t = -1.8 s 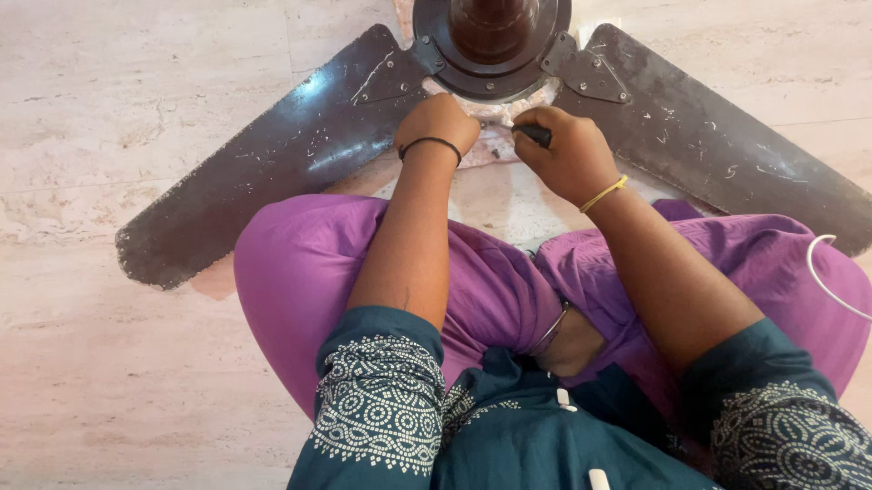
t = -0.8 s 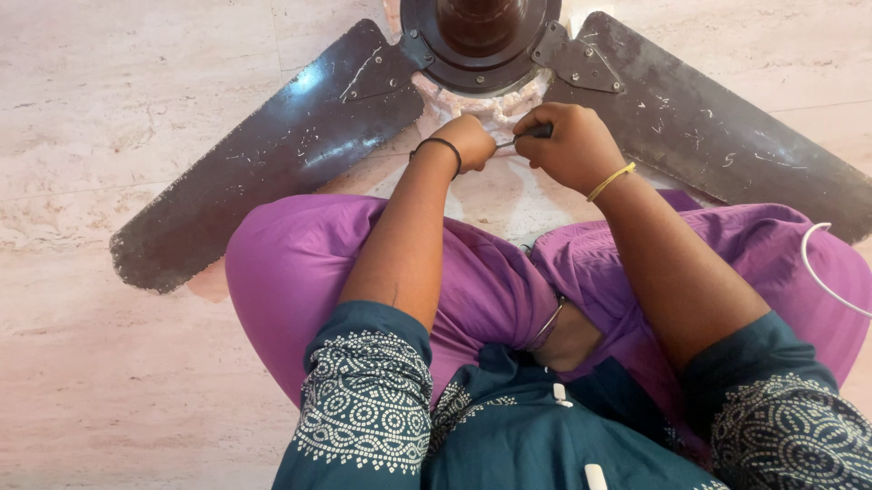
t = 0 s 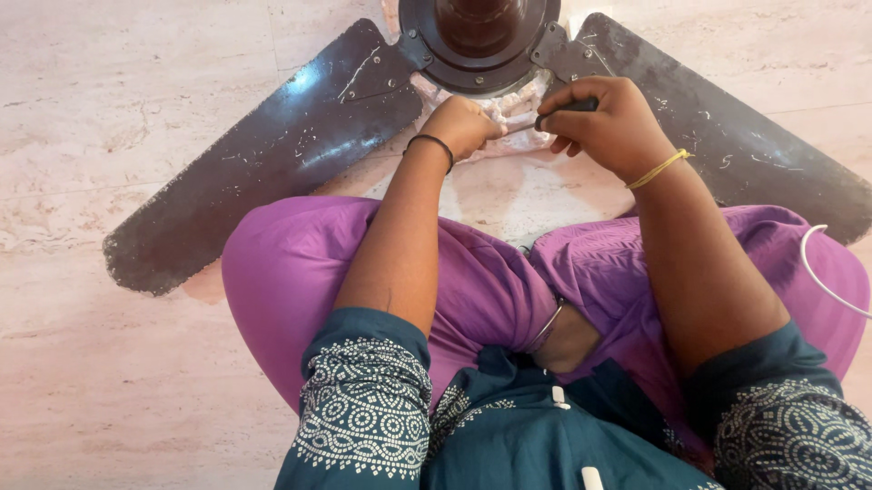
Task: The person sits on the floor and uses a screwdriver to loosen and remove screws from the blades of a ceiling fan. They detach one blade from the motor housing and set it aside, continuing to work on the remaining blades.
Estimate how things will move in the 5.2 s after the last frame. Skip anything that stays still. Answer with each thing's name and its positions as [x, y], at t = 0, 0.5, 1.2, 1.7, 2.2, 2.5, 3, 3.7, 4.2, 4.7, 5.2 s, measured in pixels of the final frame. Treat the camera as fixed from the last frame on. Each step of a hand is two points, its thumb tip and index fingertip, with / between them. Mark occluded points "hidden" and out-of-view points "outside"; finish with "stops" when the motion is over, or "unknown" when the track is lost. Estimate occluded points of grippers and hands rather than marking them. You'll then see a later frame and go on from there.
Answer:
black-handled screwdriver: [552, 114] [618, 94] [562, 90] [582, 107] [605, 96] [592, 102] [592, 84] [566, 53] [563, 52] [555, 49] [551, 65]
left hand: [504, 130]/[488, 142] [515, 116]/[508, 136] [533, 121]/[527, 122] [542, 136]/[540, 134] [555, 139]/[587, 154] [590, 127]/[615, 137] [579, 134]/[602, 147] [586, 130]/[615, 141] [589, 129]/[616, 140] [587, 130]/[609, 142] [589, 127]/[610, 135]
right hand: [549, 120]/[542, 114] [604, 61]/[603, 89] [541, 119]/[537, 119] [569, 125]/[577, 120] [589, 106]/[595, 85] [582, 118]/[584, 91] [581, 97]/[585, 75] [566, 68]/[566, 52] [568, 64]/[564, 51] [564, 57]/[569, 55] [573, 64]/[570, 52]

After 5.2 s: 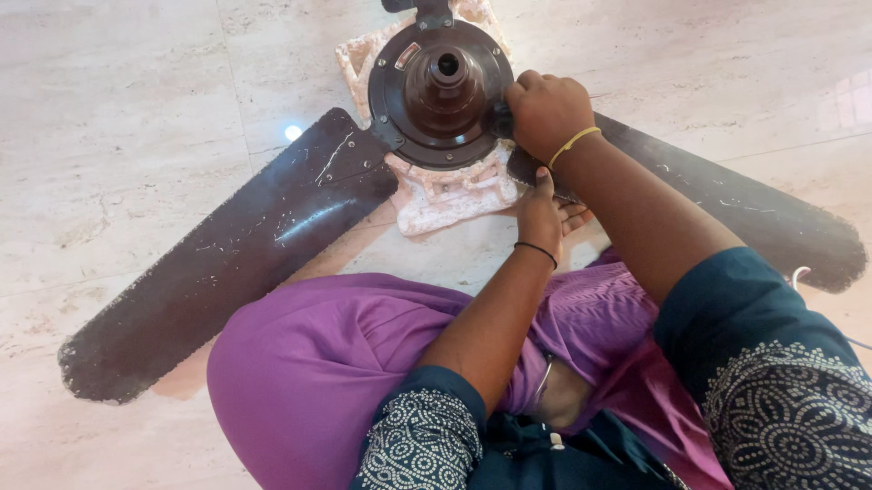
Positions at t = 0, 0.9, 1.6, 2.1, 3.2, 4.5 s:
black-handled screwdriver: [503, 116] [516, 100] [514, 94] [508, 105] [519, 93] [519, 93]

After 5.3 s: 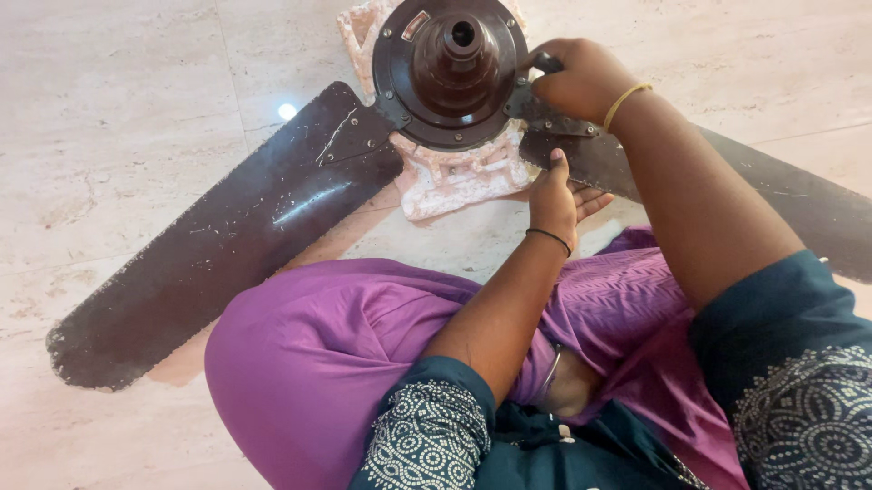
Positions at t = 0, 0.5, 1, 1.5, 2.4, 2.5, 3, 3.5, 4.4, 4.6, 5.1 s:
black-handled screwdriver: [545, 63] [552, 66] [569, 42] [562, 43] [553, 57] [559, 49] [556, 33] [564, 43] [570, 44] [568, 44] [549, 37]
right hand: [542, 88]/[549, 84] [549, 100]/[567, 107] [558, 31]/[577, 23] [556, 45]/[572, 32] [528, 45]/[541, 24] [535, 36]/[541, 30] [536, 30]/[551, 9] [535, 33]/[562, 24] [563, 50]/[568, 31] [560, 52]/[567, 34] [539, 45]/[544, 1]

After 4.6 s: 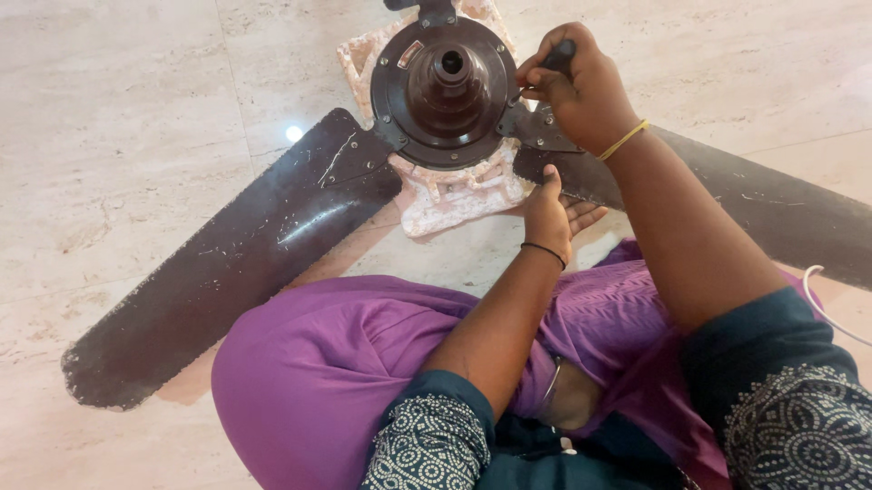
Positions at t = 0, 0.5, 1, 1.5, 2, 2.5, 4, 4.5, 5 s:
black-handled screwdriver: [548, 65] [528, 60] [537, 59] [544, 56] [544, 62] [537, 60] [534, 69] [537, 63] hidden
right hand: [541, 73]/[546, 56] [520, 67]/[521, 28] [533, 68]/[543, 43] [535, 69]/[545, 41] [548, 71]/[558, 36] [536, 69]/[545, 37] [552, 73]/[547, 65] [543, 74]/[544, 63] [546, 75]/[552, 71]

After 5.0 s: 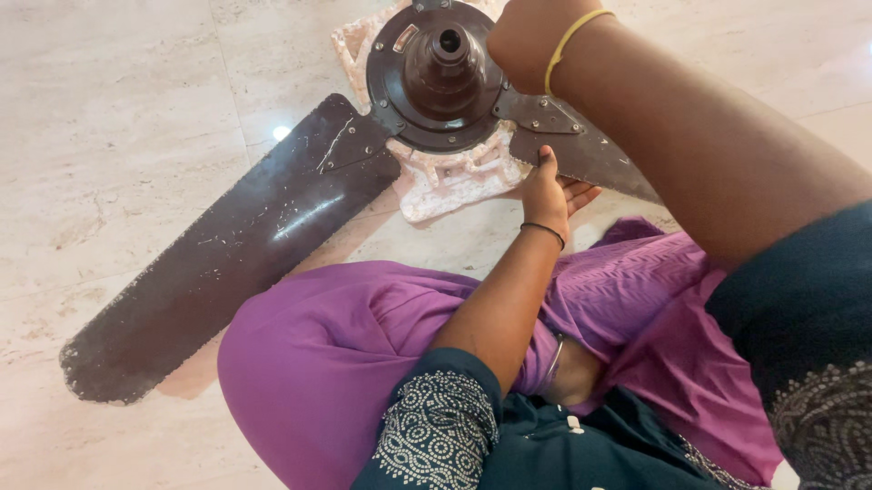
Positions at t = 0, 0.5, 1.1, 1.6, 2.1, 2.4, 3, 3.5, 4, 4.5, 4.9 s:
black-handled screwdriver: hidden hidden hidden hidden [624, 184] [613, 143] [566, 120] [554, 131] [549, 132] [554, 136] [584, 146]
small silver screw: hidden hidden hidden hidden hidden hidden hidden hidden hidden [470, 164] [549, 154]
left hand: [544, 148]/[570, 155] [546, 147]/[571, 156] [546, 151]/[567, 159] [545, 157]/[570, 166] [529, 147]/[558, 154] [543, 176]/[557, 186] [548, 220]/[553, 233] [405, 160]/[400, 156] [408, 147]/[395, 155] [472, 169]/[470, 160] [537, 149]/[539, 158]
right hand: [530, 65]/[536, 61] [536, 76]/[539, 72] [522, 84]/[530, 89] [550, 79]/[556, 86] [630, 180]/[608, 184] [609, 142]/[600, 144] [558, 129]/[558, 130] [549, 140]/[550, 133] [543, 146]/[544, 140] [557, 151]/[552, 142] [560, 165]/[557, 146]

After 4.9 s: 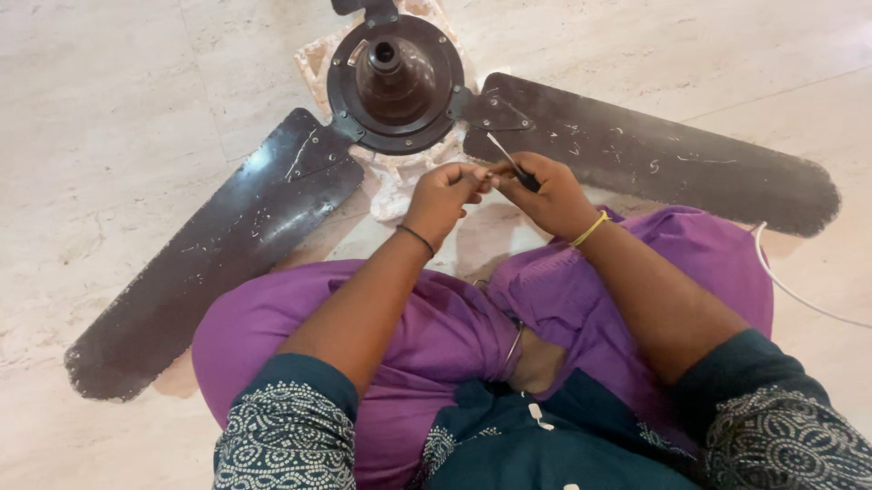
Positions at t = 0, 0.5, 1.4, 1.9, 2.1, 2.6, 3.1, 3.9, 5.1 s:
black-handled screwdriver: [518, 167] [535, 108] [509, 97] [508, 96] [504, 96] [518, 93] [531, 98] [529, 142] [510, 107]
small silver screw: [489, 176] hidden hidden hidden hidden hidden [482, 104] [482, 104] [468, 103]
left hand: [479, 172]/[486, 178] [524, 157]/[517, 149] [529, 156]/[532, 145] [530, 159]/[534, 143] [529, 157]/[535, 146] [529, 156]/[538, 149] [527, 159]/[536, 150] [525, 158]/[530, 165] [520, 162]/[516, 158]
right hand: [496, 187]/[494, 168] [521, 123]/[515, 110] [495, 109]/[502, 101] [485, 117]/[509, 98] [498, 112]/[499, 92] [508, 124]/[516, 101] [514, 118]/[505, 109] [524, 138]/[515, 129] [513, 111]/[512, 103]

